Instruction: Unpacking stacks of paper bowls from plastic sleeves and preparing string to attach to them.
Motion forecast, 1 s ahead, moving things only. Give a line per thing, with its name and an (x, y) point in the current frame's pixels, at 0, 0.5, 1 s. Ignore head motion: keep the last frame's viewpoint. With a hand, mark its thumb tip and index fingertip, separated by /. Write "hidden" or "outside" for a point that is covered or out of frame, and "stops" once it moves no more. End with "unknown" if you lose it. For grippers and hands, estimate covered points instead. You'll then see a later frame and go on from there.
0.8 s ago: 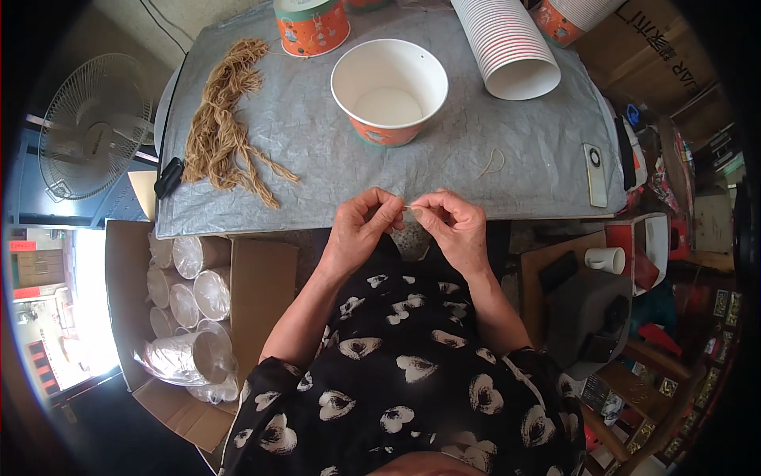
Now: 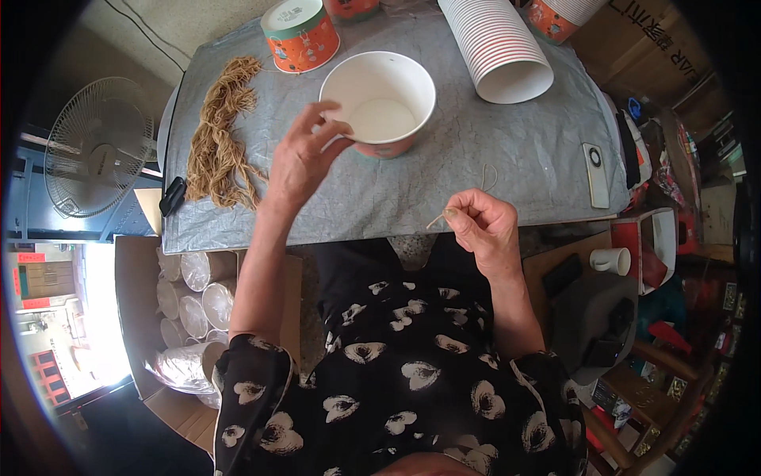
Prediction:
orange paper bowl with white interior: (379, 105) (386, 137) (383, 156)
short piece of jute string: (441, 218) (428, 215) (405, 192)
left hand: (350, 144)/(348, 128) (362, 202)/(373, 190) (364, 220)/(367, 215)
right hand: (448, 210)/(448, 214) (435, 208)/(438, 212) (411, 190)/(414, 191)

